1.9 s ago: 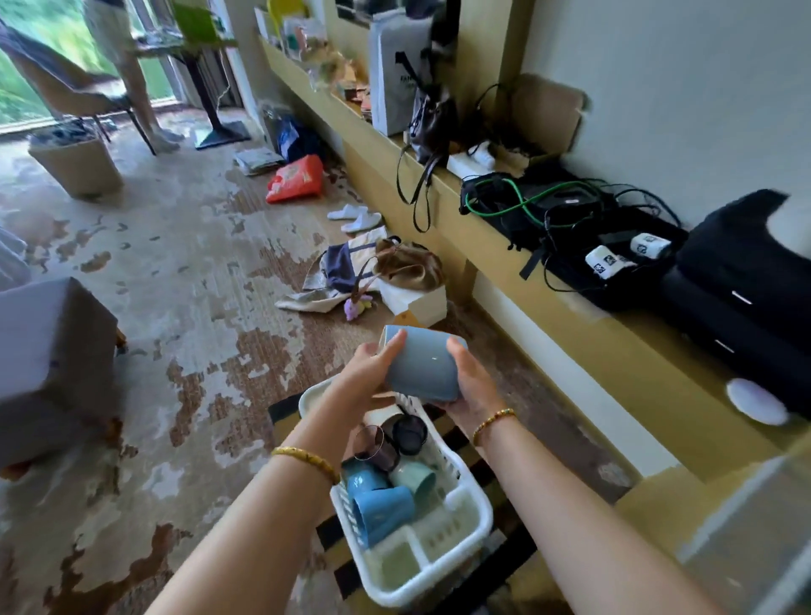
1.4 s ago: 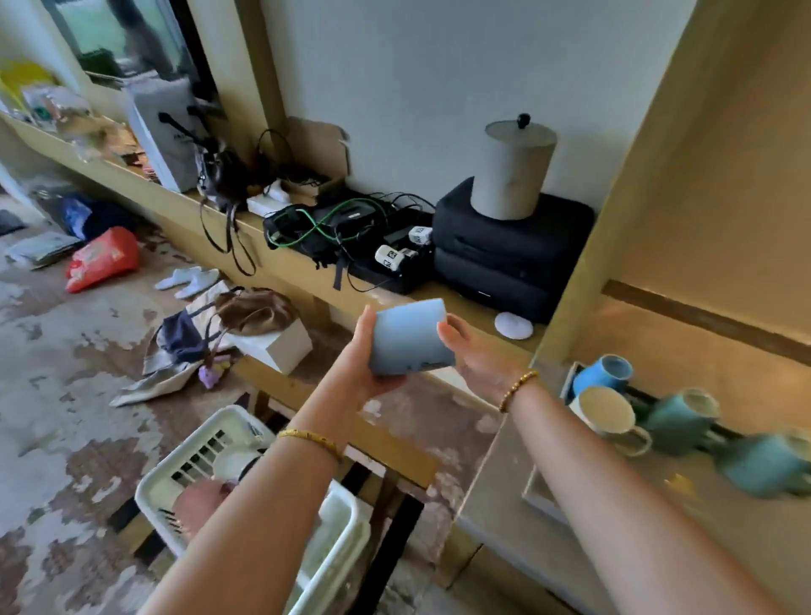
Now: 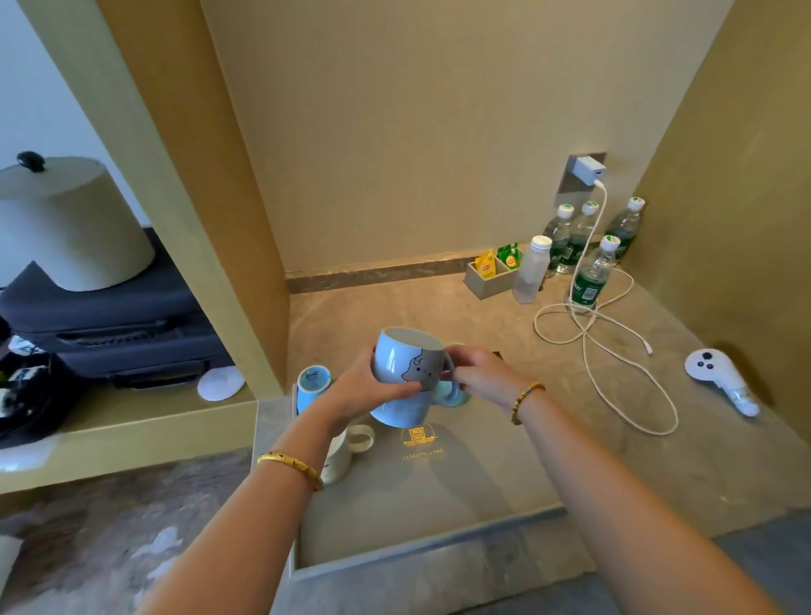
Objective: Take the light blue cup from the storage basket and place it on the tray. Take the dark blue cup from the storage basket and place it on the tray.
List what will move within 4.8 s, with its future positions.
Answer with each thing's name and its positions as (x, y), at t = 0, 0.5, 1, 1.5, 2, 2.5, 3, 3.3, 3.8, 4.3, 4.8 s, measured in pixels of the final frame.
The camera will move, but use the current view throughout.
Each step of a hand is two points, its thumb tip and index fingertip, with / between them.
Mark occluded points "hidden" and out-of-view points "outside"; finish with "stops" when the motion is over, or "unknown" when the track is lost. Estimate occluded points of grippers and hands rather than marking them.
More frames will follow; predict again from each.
light blue mug with cartoon print: (408, 377) (418, 423) (407, 424) (407, 424) (396, 425) stops
left hand: (422, 391)/(401, 346) (427, 435)/(407, 381) (418, 441)/(396, 381) (414, 445)/(395, 384) (405, 397)/(382, 367) (177, 508)/(187, 501) outside outside outside outside outside
right hand: (449, 376)/(428, 368) (451, 402)/(449, 409) (439, 412)/(437, 414) (438, 422)/(436, 424) (444, 387)/(427, 380) (254, 470)/(229, 469) outside outside outside outside outside

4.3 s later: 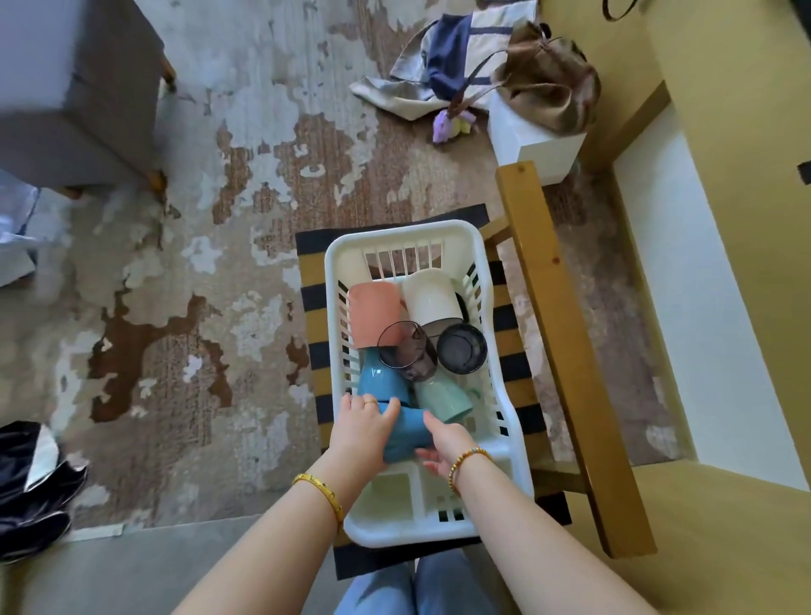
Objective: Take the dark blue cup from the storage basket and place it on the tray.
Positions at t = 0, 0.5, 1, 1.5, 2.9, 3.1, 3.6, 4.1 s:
dark blue tapered mug: (405, 431) (405, 423) (455, 366) outside outside outside outside outside
left hand: (387, 449)/(393, 388) (400, 462)/(381, 406) (462, 402)/(428, 354) outside unknown
right hand: (421, 413)/(420, 431) (431, 402)/(425, 419) (498, 411)/(468, 401) outside outside outside outside outside

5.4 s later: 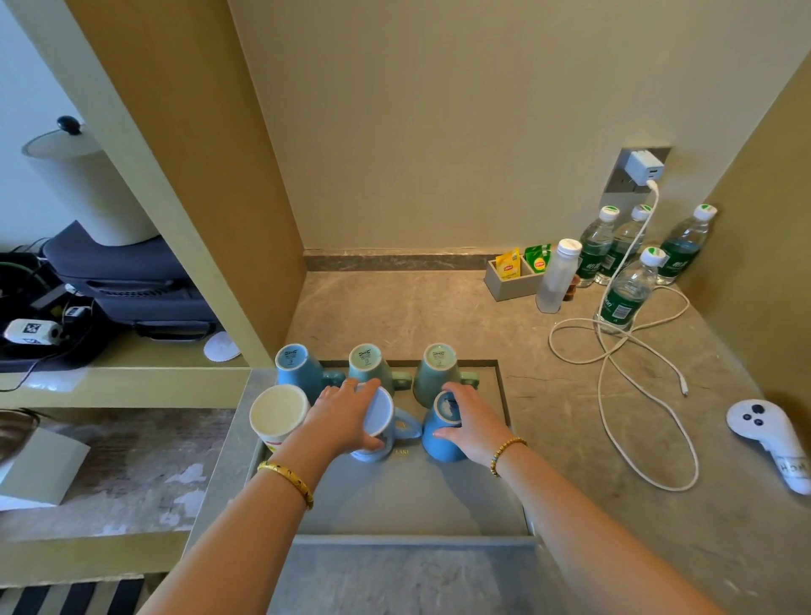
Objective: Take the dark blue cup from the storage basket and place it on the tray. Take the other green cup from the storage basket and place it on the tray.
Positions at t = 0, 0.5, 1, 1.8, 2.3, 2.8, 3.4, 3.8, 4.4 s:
left hand: (383, 443)/(376, 378) (442, 420)/(443, 374) (439, 375)/(440, 333) (460, 376)/(449, 335) (334, 335)/(341, 325) outside outside outside outside
right hand: (430, 431)/(440, 385) (476, 450)/(478, 424) (482, 389)/(477, 371) (486, 386)/(479, 368) (403, 337)/(384, 323) (2, 538)/outside outside outside outside

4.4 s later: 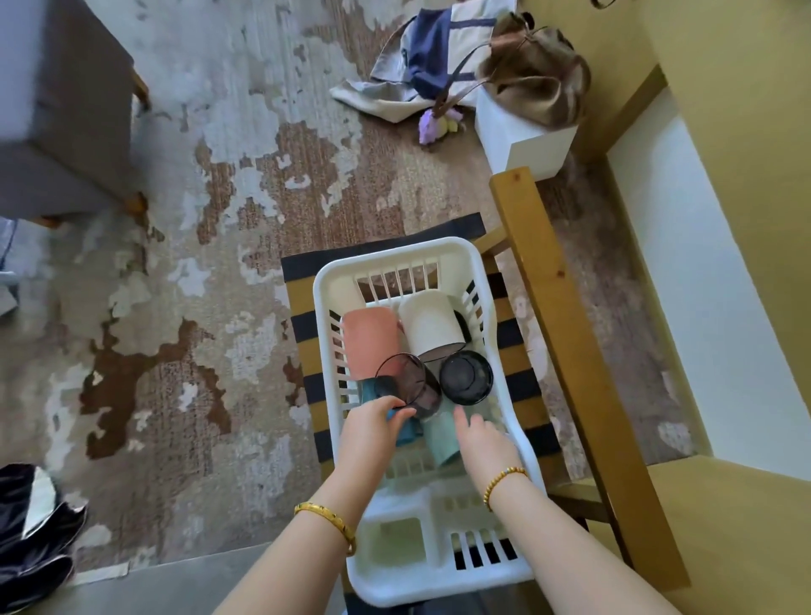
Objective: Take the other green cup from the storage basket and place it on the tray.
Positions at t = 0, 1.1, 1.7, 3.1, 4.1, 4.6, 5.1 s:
green tapered mug: (445, 435) (498, 397) (486, 418) outside outside outside outside
translucent brown glass: (409, 385) (448, 431) (445, 452) stops
left hand: (409, 402)/(401, 400) (441, 452)/(432, 445) (413, 471)/(427, 460) unknown
right hand: (482, 439)/(461, 394) (532, 410)/(524, 379) (523, 424)/(513, 398) unknown

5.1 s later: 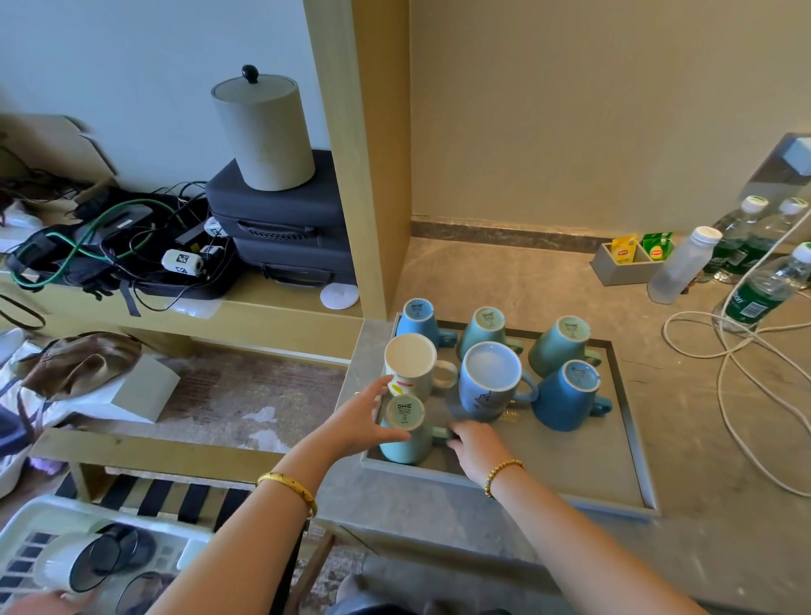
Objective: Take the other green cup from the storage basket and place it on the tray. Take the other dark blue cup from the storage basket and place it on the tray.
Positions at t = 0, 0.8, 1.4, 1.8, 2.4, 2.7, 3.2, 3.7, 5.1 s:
dark blue tapered mug: outside outside outside outside outside outside outside outside (482, 384)
left hand: (410, 436)/(395, 377) (341, 404)/(346, 382) outside outside outside outside outside outside (514, 389)/(490, 365)
right hand: (449, 435)/(449, 433) (416, 372)/(409, 359) (105, 546)/(97, 539) outside/(50, 607) outside outside/(94, 614) outside outside (530, 387)/(537, 411)

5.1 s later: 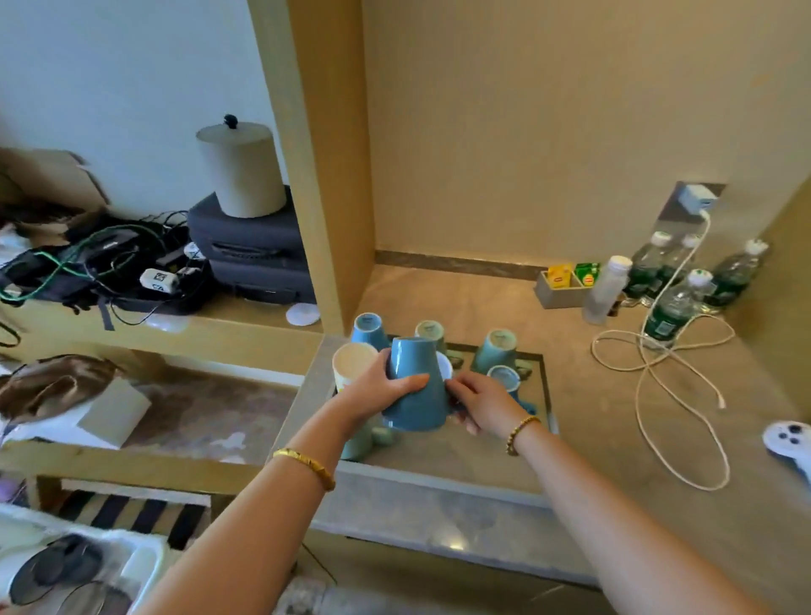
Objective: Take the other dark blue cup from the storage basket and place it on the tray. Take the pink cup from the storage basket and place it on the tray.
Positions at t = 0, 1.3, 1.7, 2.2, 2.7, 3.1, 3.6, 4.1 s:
green tapered mug: (359, 439) (359, 439) (359, 441) (356, 440) (374, 412) (374, 412) hidden hidden
dark blue tapered mug: (414, 384) (419, 444) (417, 444) (420, 444) (443, 441) (443, 441) hidden hidden
left hand: (428, 379)/(413, 362) (431, 448)/(420, 398) (355, 424)/(366, 400) (361, 432)/(375, 404) (229, 417)/(233, 394) outside outside outside
right hand: (448, 381)/(450, 401) (450, 441)/(450, 442) (449, 442)/(449, 441) (454, 436)/(448, 427) (306, 419)/(286, 400) (63, 548)/(46, 536) outside outside

